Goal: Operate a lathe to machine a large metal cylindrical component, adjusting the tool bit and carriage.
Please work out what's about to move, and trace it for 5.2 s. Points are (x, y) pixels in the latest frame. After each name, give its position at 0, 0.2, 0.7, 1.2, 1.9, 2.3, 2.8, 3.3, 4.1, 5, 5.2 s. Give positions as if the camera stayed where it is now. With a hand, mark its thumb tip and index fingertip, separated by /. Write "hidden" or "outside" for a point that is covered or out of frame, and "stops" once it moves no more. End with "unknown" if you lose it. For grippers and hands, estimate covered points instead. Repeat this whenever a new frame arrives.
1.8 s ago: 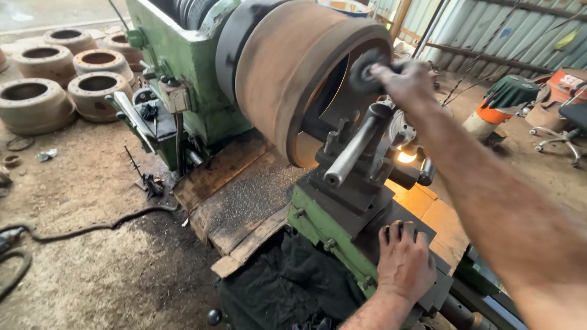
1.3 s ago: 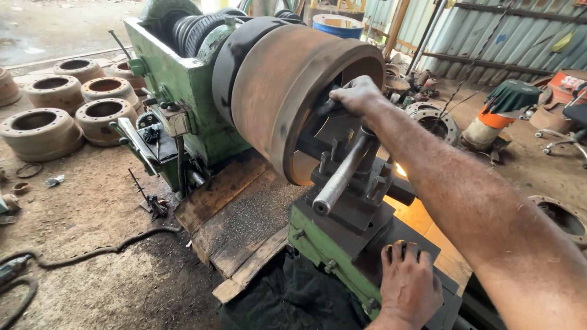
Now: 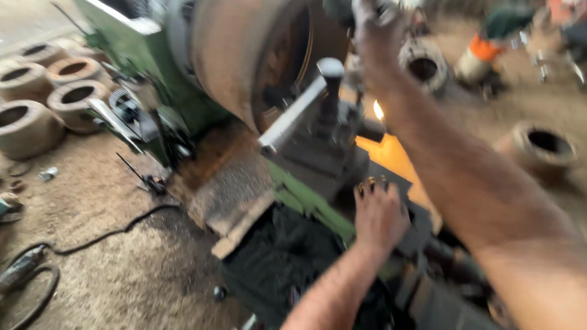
dark abrasive disc: (339, 10) (481, 177) outside hidden hidden hidden hidden hidden hidden hidden hidden
left hand: (397, 202)/(392, 193) (394, 202)/(390, 190) (394, 210)/(391, 204) (411, 219)/(404, 205) (416, 230)/(407, 205) (412, 219)/(404, 203) (403, 213)/(396, 195) (396, 212)/(391, 196) (394, 210)/(387, 195) (401, 215)/(395, 201) (403, 215)/(397, 205)
right hand: (357, 4)/(357, 19) (514, 194)/(499, 175) outside (478, 312)/(472, 270) (494, 316)/(457, 260) (484, 317)/(451, 263) (489, 315)/(456, 256) (495, 310)/(463, 262) (491, 308)/(461, 257) (486, 311)/(458, 261) (489, 323)/(461, 262)

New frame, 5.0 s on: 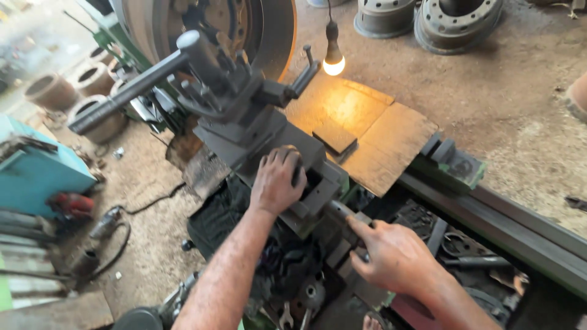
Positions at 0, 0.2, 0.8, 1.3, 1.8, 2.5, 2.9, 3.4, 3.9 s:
right hand: (355, 255)/(350, 212) (355, 265)/(354, 212) (373, 264)/(365, 214) (365, 264)/(357, 218) (365, 264)/(367, 233) (366, 261)/(365, 225) (369, 260)/(368, 232) (375, 266)/(369, 223) (370, 261)/(362, 213)

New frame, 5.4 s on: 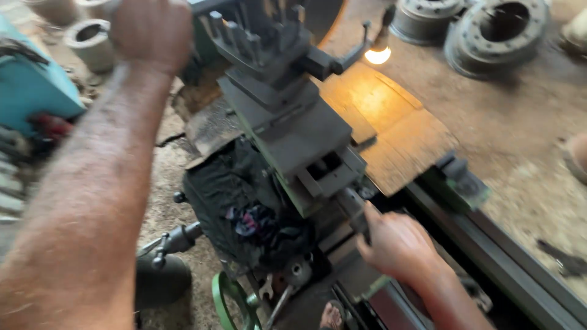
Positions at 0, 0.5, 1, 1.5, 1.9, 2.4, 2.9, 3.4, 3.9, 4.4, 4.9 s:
left hand: (173, 14)/(174, 15) (281, 108)/(275, 84) (324, 180)/(330, 158) (326, 184)/(330, 161) (328, 186)/(330, 161) (327, 188)/(331, 158) (326, 184)/(331, 156) (325, 176)/(327, 155) (326, 177)/(325, 158) (324, 177)/(324, 158) (324, 177)/(331, 154)
right hand: (361, 241)/(372, 207) (361, 247)/(374, 206) (373, 250)/(367, 201) (374, 253)/(368, 203) (374, 259)/(370, 212) (370, 247)/(362, 201) (367, 250)/(363, 202) (364, 246)/(365, 198) (366, 248)/(364, 202) stops

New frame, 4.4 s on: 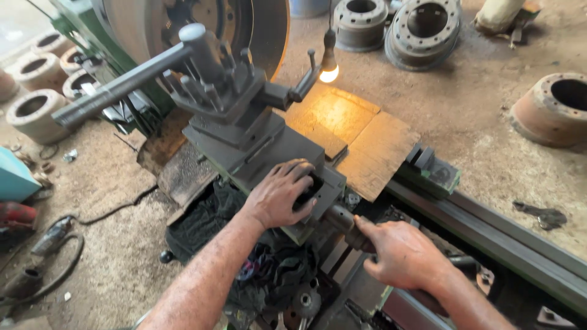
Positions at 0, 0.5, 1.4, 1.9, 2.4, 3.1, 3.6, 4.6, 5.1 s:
left hand: (312, 202)/(307, 183) (312, 202)/(313, 178) (317, 186)/(313, 167) (307, 176)/(310, 161) stops
right hand: (371, 261)/(358, 214) (371, 262)/(357, 217) (376, 268)/(365, 234) (378, 267)/(374, 236) (378, 265)/(373, 227) (380, 264)/(373, 231) (373, 261)/(366, 226) (374, 263)/(368, 225) (374, 261)/(359, 218)

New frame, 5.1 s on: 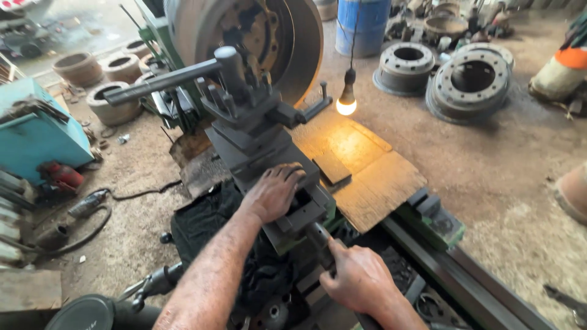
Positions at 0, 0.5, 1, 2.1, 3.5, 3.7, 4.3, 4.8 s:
right hand: (327, 275)/(327, 235) (330, 276)/(336, 243) (331, 279)/(339, 240) (322, 279)/(324, 248) (332, 296)/(334, 259) (330, 292)/(331, 255) stops

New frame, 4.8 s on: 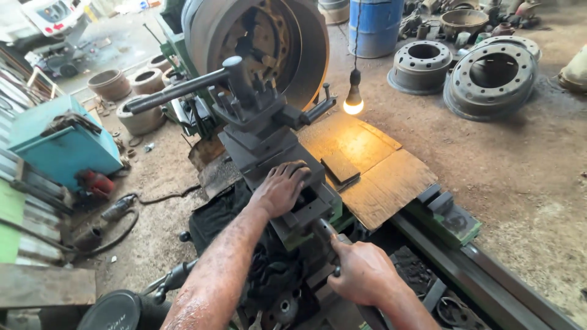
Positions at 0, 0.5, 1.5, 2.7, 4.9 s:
left hand: (303, 182)/(307, 169) (303, 184)/(307, 172) (301, 185)/(305, 172) (302, 183)/(307, 171) (304, 197)/(308, 177)

